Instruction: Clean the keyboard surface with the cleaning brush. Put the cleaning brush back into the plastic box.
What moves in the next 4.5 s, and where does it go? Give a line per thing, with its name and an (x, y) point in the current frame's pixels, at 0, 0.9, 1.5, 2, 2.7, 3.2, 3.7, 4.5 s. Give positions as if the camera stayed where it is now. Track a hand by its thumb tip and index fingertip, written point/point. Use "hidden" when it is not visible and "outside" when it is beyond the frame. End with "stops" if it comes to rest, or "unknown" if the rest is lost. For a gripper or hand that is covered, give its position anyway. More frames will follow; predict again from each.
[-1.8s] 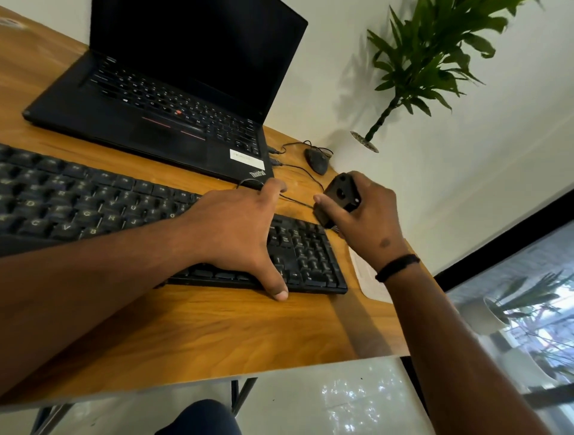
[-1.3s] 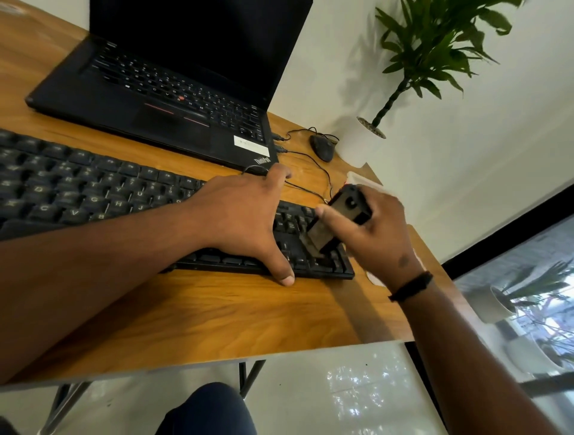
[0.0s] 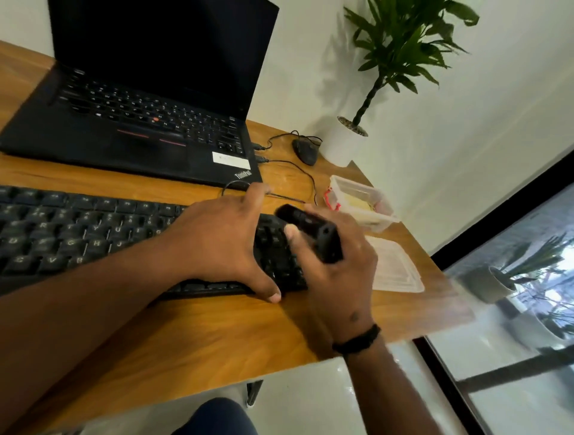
black retractable cleaning brush: (309, 231) (298, 234) (184, 237) (155, 251) (150, 255) (184, 253) (363, 245) (378, 254)
left hand: (284, 301)/(278, 182) (290, 257)/(262, 159) (153, 318)/(104, 203) (118, 303)/(100, 229) (116, 316)/(88, 233) (167, 308)/(132, 227) (380, 264)/(361, 220) (387, 264)/(373, 237)
right hand: (294, 228)/(309, 212) (291, 242)/(306, 217) (203, 277)/(169, 244) (105, 291)/(197, 207) (100, 266)/(175, 218) (176, 249)/(214, 224) (401, 247)/(397, 244) (411, 263)/(415, 258)

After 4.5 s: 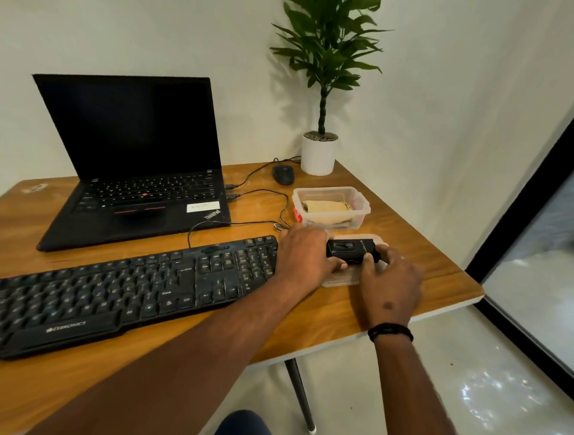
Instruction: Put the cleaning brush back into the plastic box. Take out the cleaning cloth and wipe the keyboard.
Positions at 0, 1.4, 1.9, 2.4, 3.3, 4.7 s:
yellow cleaning cloth: (326, 209) (314, 184) (142, 237) (52, 261) outside outside
left hand: (348, 258)/(332, 235) (298, 169)/(297, 168) (113, 203)/(137, 222) outside outside outside
right hand: (371, 252)/(381, 245) (297, 164)/(308, 164) (106, 244)/(132, 234) (47, 264)/(55, 244) outside outside

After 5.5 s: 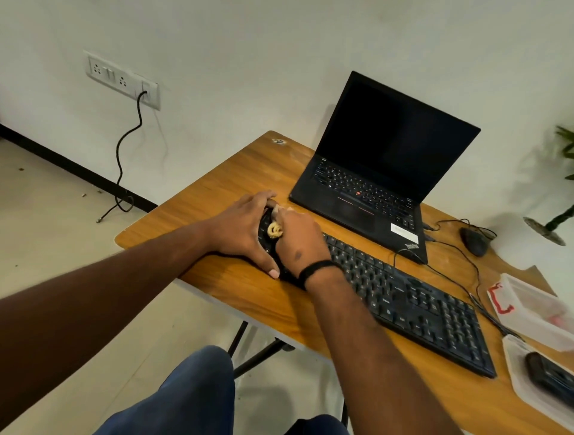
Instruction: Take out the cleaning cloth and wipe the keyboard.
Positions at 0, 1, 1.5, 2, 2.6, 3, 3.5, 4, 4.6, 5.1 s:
yellow cleaning cloth: (274, 230) (295, 225) (308, 243) (310, 252) (325, 247) (300, 269) (298, 265) (305, 278) (331, 235) (323, 255)
right hand: (289, 232)/(275, 221) (309, 227)/(299, 227) (320, 241)/(313, 243) (318, 253)/(310, 254) (336, 248)/(325, 250) (299, 274)/(296, 267) (293, 275)/(282, 247) (283, 292)/(293, 250) (340, 242)/(330, 233) (330, 257)/(319, 263)

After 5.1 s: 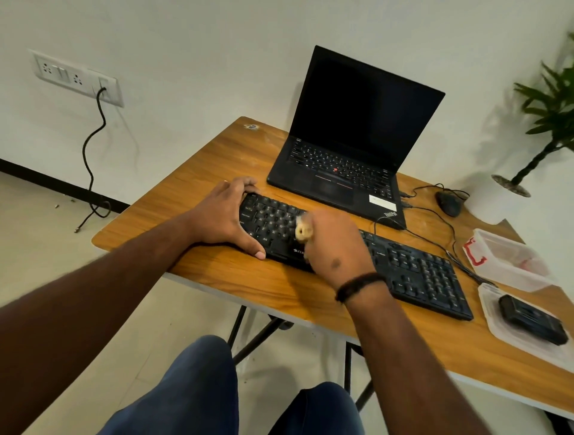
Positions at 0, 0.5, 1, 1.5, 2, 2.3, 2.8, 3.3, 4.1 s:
yellow cleaning cloth: (303, 230) (297, 241) (285, 247) (293, 243) (288, 230) (324, 215) (333, 207) (344, 233) (306, 221)
left hand: (265, 258)/(257, 180) (265, 258)/(257, 180) (265, 256)/(255, 180) (265, 257)/(256, 180) (264, 255)/(258, 181) (265, 257)/(259, 180) (265, 257)/(259, 180) (266, 259)/(261, 180) (301, 269)/(309, 206)
right hand: (310, 231)/(301, 238) (308, 241)/(294, 244) (292, 244)/(285, 243) (295, 242)/(290, 238) (275, 232)/(276, 233) (331, 218)/(328, 219) (344, 207)/(330, 186) (355, 239)/(324, 224) (318, 223)/(303, 222)

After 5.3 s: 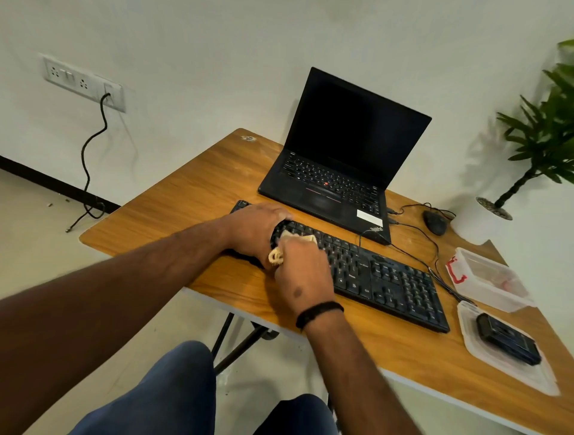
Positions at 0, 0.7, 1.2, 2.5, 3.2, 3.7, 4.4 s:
yellow cleaning cloth: (281, 250) (322, 259) (316, 272) (356, 244) (340, 245) (358, 243) (348, 275)
left hand: (278, 273)/(293, 217) (281, 279)/(294, 215) (282, 281)/(294, 215) (283, 280)/(295, 215) (332, 293)/(322, 249) (329, 291)/(330, 235) (330, 292)/(326, 244)
right hand: (280, 249)/(277, 244) (335, 261)/(314, 251) (316, 272)/(308, 261) (363, 245)/(358, 245) (349, 245)/(344, 246) (361, 247)/(354, 241) (341, 278)/(343, 269)

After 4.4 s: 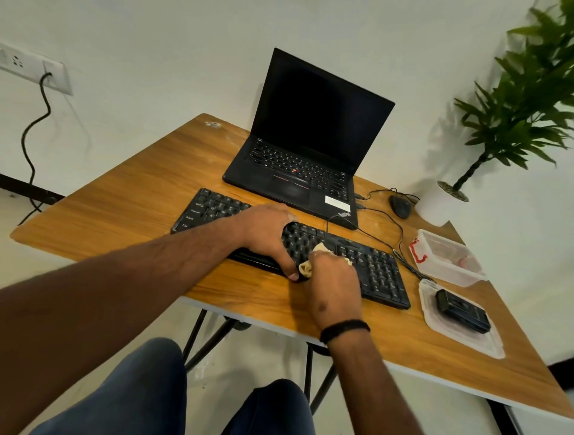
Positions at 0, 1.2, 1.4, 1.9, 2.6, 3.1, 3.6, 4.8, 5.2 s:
yellow cleaning cloth: (314, 260) (359, 248) (336, 239) (344, 243) (348, 286) (351, 299) (359, 293) (383, 246) (373, 289)
left hand: (296, 278)/(293, 231) (322, 288)/(315, 235) (324, 289)/(315, 239) (324, 291)/(317, 239) (323, 290)/(318, 232) (323, 290)/(318, 232) (322, 290)/(319, 227) (361, 299)/(344, 245) (362, 300)/(350, 250)
right hand: (307, 264)/(309, 255) (361, 249)/(360, 243) (341, 242)/(336, 241) (348, 245)/(351, 241) (352, 290)/(337, 273) (355, 298)/(341, 287) (363, 287)/(353, 276) (387, 250)/(379, 246) (370, 291)/(363, 283)

